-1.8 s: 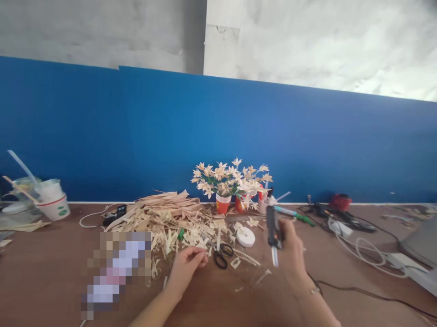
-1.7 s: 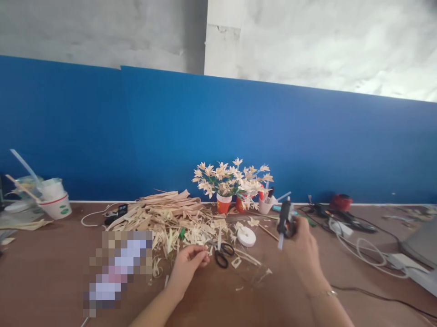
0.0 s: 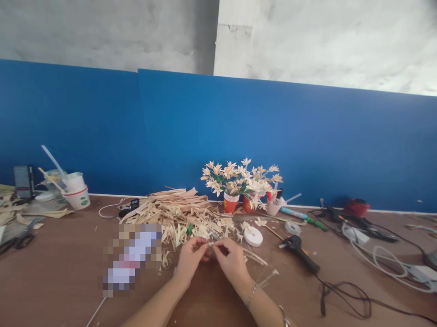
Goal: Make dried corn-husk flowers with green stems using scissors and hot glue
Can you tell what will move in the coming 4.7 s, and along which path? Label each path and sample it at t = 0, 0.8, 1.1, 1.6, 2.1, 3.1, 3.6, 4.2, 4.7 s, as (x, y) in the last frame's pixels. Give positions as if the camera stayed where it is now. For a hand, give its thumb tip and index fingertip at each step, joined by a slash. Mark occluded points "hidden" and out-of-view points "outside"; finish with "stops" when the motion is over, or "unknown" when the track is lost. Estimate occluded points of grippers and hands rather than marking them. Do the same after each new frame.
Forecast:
left hand: (210, 244)/(207, 243) (212, 247)/(212, 248) (212, 247)/(210, 244) (213, 248)/(211, 246) (215, 250)/(213, 248) stops

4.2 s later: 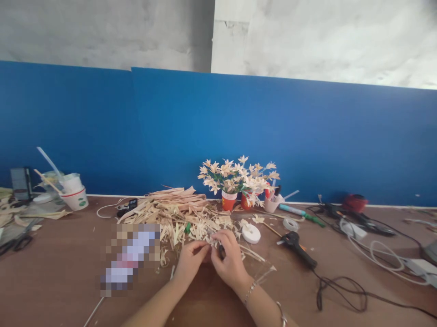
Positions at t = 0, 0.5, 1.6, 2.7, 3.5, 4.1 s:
right hand: (217, 248)/(212, 240) (218, 247)/(213, 247) (211, 249)/(207, 254) (213, 249)/(208, 253) (215, 251)/(208, 251) (216, 248)/(210, 245)

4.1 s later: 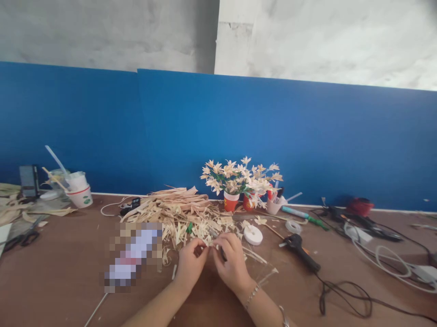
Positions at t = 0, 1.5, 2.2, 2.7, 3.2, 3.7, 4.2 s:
right hand: (218, 249)/(212, 245) (219, 251)/(213, 250) (217, 246)/(217, 247) (216, 245)/(218, 246) (216, 245)/(218, 245) (217, 242)/(218, 243) (212, 247)/(216, 257)

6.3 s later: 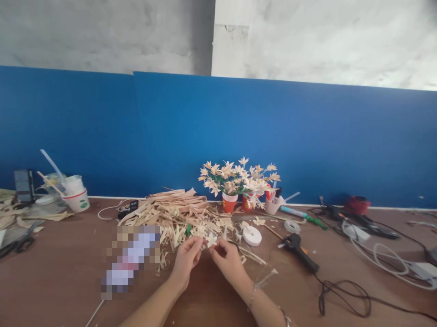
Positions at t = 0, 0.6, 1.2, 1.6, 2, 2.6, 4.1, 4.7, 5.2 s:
corn-husk flower: (211, 240) (209, 245) (265, 224) (262, 232) (263, 230) stops
left hand: (202, 239)/(206, 245) (204, 240)/(205, 246) (201, 237)/(204, 240) (200, 238)/(204, 242) (200, 238)/(204, 241) (200, 238)/(204, 241) (210, 246)/(209, 252) stops
right hand: (211, 249)/(214, 254) (211, 253)/(212, 259) (262, 227)/(261, 230) (260, 234)/(260, 237) (260, 234)/(260, 239) (252, 239)/(248, 233) (213, 252)/(210, 251) (253, 259)/(247, 259) (258, 260)/(256, 258)

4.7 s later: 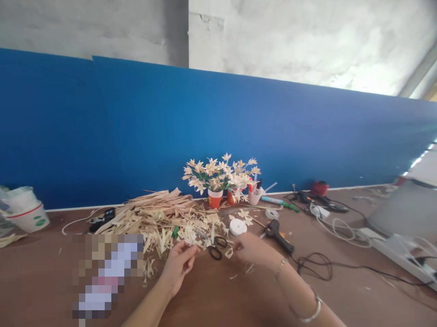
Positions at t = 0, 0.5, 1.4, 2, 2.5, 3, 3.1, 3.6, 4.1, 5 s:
right hand: (241, 250)/(235, 251) (245, 249)/(242, 248) (251, 258)/(247, 255) (212, 259)/(206, 253) (200, 265)/(198, 265) (202, 263)/(200, 264) (202, 263)/(200, 263) (202, 263)/(200, 264) (200, 263)/(199, 263) (200, 259)/(201, 262)

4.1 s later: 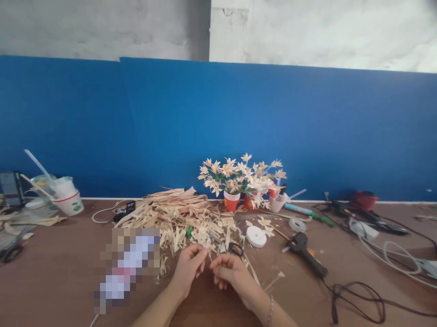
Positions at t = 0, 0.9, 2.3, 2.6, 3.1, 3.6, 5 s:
corn-husk flower: hidden (210, 247) (216, 251) (221, 255) (258, 230) (256, 233) (255, 240)
left hand: (209, 248)/(205, 259) (216, 252)/(212, 259) (216, 258)/(217, 263) (219, 263)/(219, 261) (216, 258)/(217, 253) stops
right hand: (213, 270)/(212, 269) (213, 265)/(213, 268) (219, 260)/(216, 259) (219, 257)/(219, 261) (258, 231)/(257, 236) (257, 234)/(256, 238) (226, 258)/(215, 248)

